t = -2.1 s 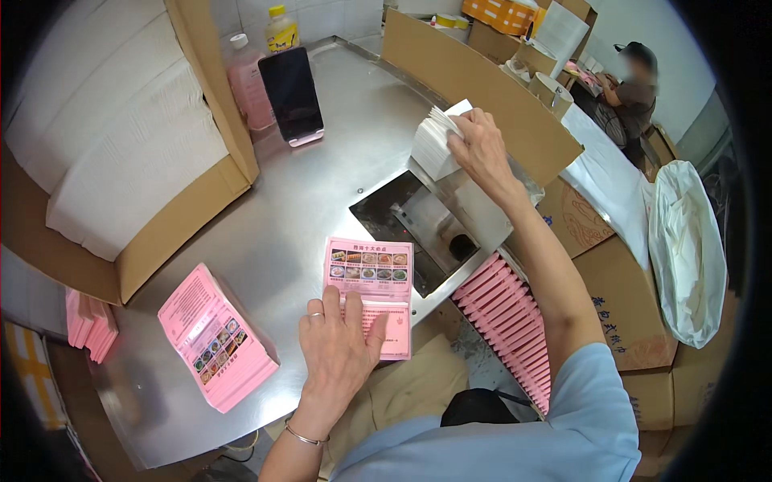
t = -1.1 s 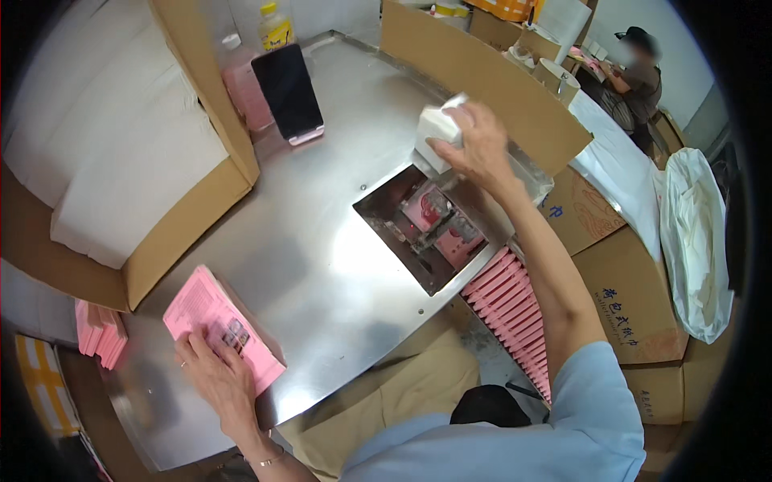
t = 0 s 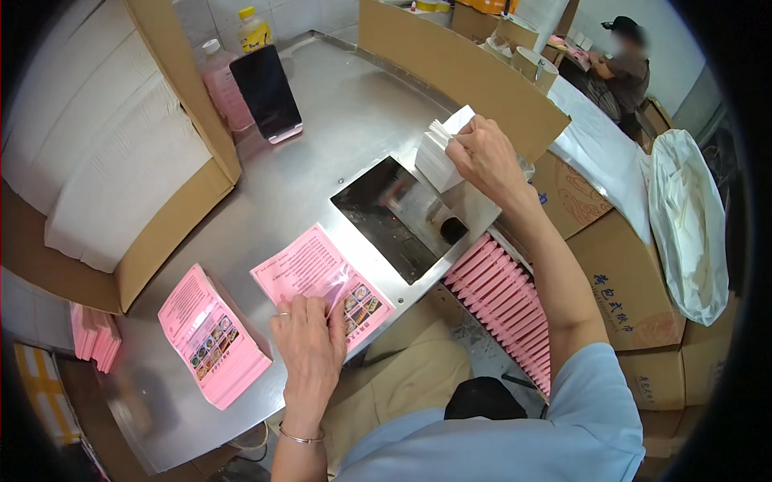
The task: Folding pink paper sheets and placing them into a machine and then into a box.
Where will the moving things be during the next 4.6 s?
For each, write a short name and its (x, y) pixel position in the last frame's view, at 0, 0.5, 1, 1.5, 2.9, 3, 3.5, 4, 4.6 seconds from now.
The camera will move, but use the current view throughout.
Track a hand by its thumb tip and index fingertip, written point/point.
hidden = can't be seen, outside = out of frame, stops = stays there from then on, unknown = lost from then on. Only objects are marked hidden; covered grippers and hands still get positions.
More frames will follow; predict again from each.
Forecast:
pink printed tissue sleeve: (322, 289) (370, 295) (345, 279) (370, 288) (444, 240) hidden hidden hidden hidden
pink printed tissue sleeve: (207, 334) (207, 334) (207, 334) (207, 334) (327, 288) (359, 277) (334, 272) (360, 275) (367, 287)
folded white tissues: (449, 130) (381, 219) (320, 277) hidden hidden hidden hidden hidden hidden
left hand: (337, 308)/(326, 312) (371, 331)/(359, 295) (368, 316)/(338, 284) (373, 321)/(352, 285) (338, 314)/(331, 301) (362, 313)/(355, 299) (369, 311)/(327, 267) (382, 312)/(342, 280) (367, 313)/(352, 285)
right hand: (456, 147)/(459, 148) (411, 254)/(391, 231) (420, 214)/(416, 188) (459, 165)/(450, 140) (459, 150)/(458, 147) (454, 160)/(450, 141) (353, 298)/(348, 286) (446, 161)/(454, 163) (457, 162)/(450, 139)

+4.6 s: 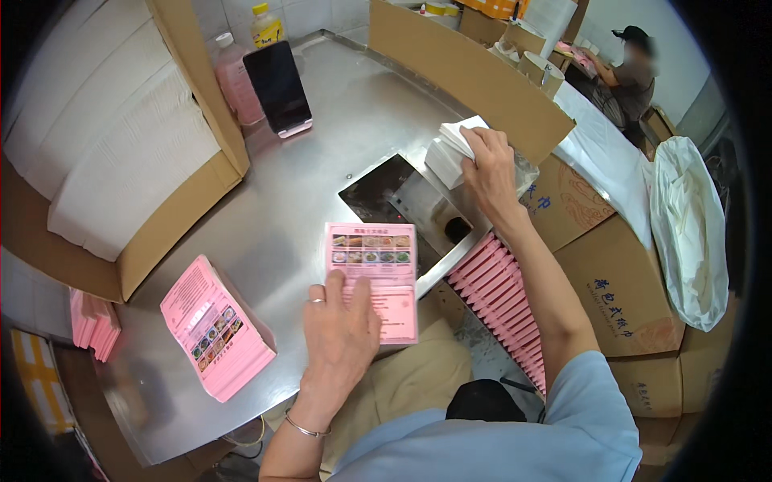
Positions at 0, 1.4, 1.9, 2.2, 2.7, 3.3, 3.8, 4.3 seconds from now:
pink printed tissue sleeve: (372, 283) (447, 235) hidden hidden hidden hidden hidden hidden
pink printed tissue sleeve: (211, 325) (338, 274) (351, 258) (340, 268) (369, 283) (394, 222) (429, 217) hidden
pink printed tissue sleeve: hidden (214, 327) (214, 327) (214, 327) (214, 327) (214, 327) (272, 292) (357, 253)
left hand: (372, 308)/(357, 280) (347, 302)/(341, 289) (366, 313)/(336, 261) (366, 308)/(334, 277) (369, 315)/(354, 279) (301, 340)/(302, 317) (263, 333)/(260, 319) (382, 309)/(346, 257)
right hand: (464, 163)/(457, 140) (461, 154)/(465, 155) (364, 282)/(350, 265) (419, 209)/(420, 189) (465, 176)/(455, 154) (410, 228)/(415, 231) (451, 166)/(454, 160) (368, 275)/(362, 262)

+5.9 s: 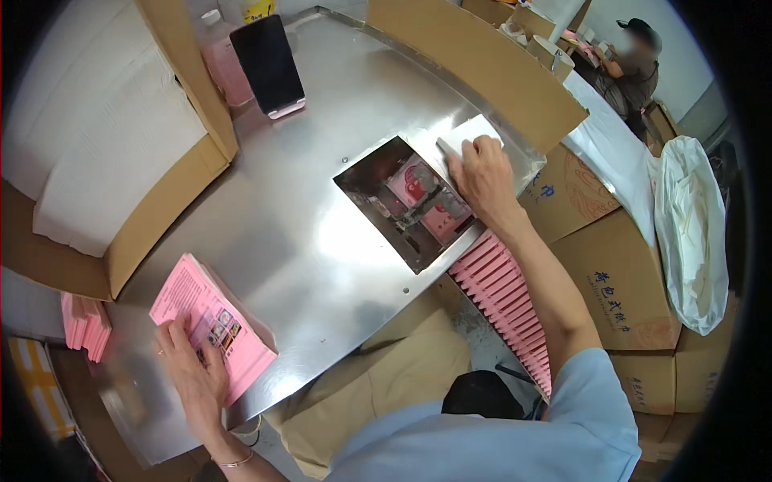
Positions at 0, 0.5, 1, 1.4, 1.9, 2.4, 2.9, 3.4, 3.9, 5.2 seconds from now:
pink printed tissue sleeve: (207, 325) (209, 330) (353, 282) (322, 293) stops
long bundle of white tissues: (123, 163) (123, 163) (123, 163) (123, 163) (123, 163) (121, 146) (112, 144) (317, 129) (315, 133) (293, 137)
folded white tissues: (458, 141) (453, 143) (359, 318) hidden hidden hidden hidden hidden hidden hidden
left hand: (195, 351)/(188, 328) (199, 339)/(180, 315) (353, 324)/(338, 275) (362, 313)/(314, 270) (158, 236)/(116, 220) (101, 199)/(60, 215) (87, 197)/(46, 211) (279, 167)/(206, 142) (362, 152)/(376, 101) (280, 152)/(255, 126)
right hand: (441, 166)/(456, 165) (453, 159)/(456, 151) (377, 326)/(361, 314) (355, 266)/(337, 270) (159, 128)/(180, 75) (157, 116)/(174, 55) (143, 125)/(149, 70) (372, 107)/(392, 58) (394, 140)/(393, 100) (338, 158)/(331, 98)

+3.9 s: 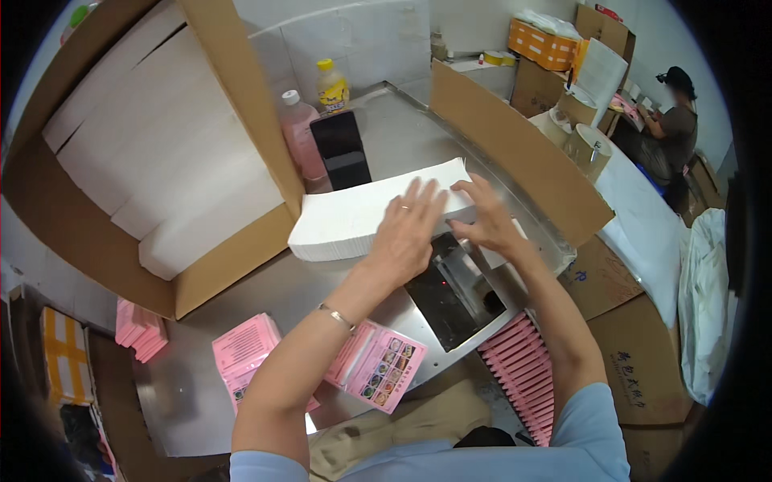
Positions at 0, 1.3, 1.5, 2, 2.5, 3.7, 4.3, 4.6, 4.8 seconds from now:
pink printed tissue sleeve: (369, 364) (369, 364) (369, 364) (369, 364) (369, 364) (369, 353) (381, 351) (382, 348) (403, 356)
long bundle of white tissues: (380, 213) (361, 216) (349, 224) hidden hidden hidden hidden hidden hidden
small stack of white tissues: (504, 245) (504, 245) (504, 245) (504, 245) (527, 197) hidden hidden hidden hidden
folded white tissues: hidden hidden hidden hidden hidden (541, 199) (532, 204) (537, 204) (433, 279)
left hand: (419, 239)/(435, 196) (349, 232)/(329, 207) (326, 222)/(296, 225) (350, 253)/(316, 227) (367, 200)/(372, 204) (414, 372)/(418, 341) (405, 374)/(368, 345) (399, 366)/(373, 341) (400, 384)/(393, 347)
right hand: (448, 229)/(451, 190) (398, 242)/(397, 186) (381, 254)/(379, 201) (410, 222)/(399, 203) (526, 199)/(529, 189) (521, 220)/(531, 217) (525, 218)/(527, 225) (529, 225)/(530, 213) (452, 325)/(439, 303)

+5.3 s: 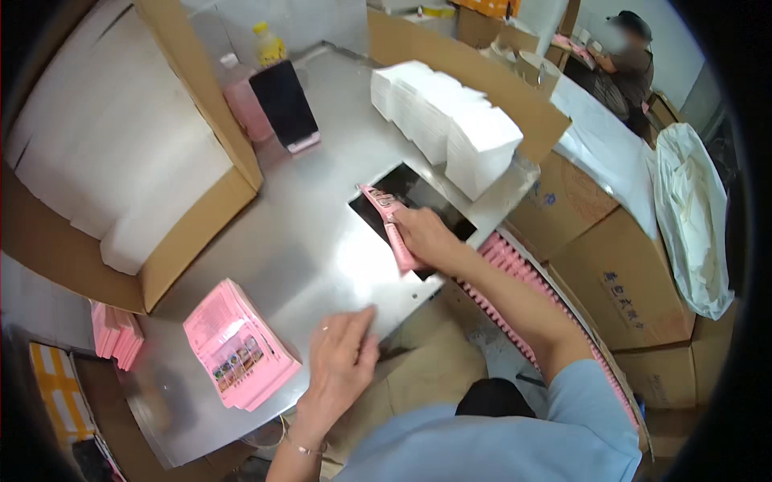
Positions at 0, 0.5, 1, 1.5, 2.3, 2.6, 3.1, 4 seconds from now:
pink printed tissue sleeve: (391, 227) (434, 218) (434, 218) hidden hidden hidden hidden hidden
pink printed tissue sleeve: (235, 343) (238, 341) (248, 297) (381, 280) (366, 282) (379, 292) (403, 228) (457, 243)
pink printed tissue sleeve: hidden hidden hidden (235, 342) (235, 342) (235, 342) (235, 342) (359, 270)
folded white tissues: hidden hidden (479, 129) (401, 202) (357, 301) hidden hidden hidden
folded white tissues: hidden hidden hidden hidden (474, 132) (378, 253) hidden hidden
folded white tissues: hidden hidden hidden hidden hidden hidden (479, 136) (369, 311)
left hand: (372, 336)/(372, 304) (230, 352)/(222, 339) (271, 325)/(267, 313) (390, 318)/(381, 289) (379, 311)/(346, 284) (394, 328)/(368, 285) (335, 346)/(339, 329) (381, 326)/(357, 282)
right hand: (393, 228)/(390, 224) (476, 202)/(470, 192) (465, 148)/(472, 146) (428, 236)/(411, 210) (464, 151)/(469, 149) (404, 275)/(386, 257) (412, 237)/(424, 241) (387, 305)/(371, 288)

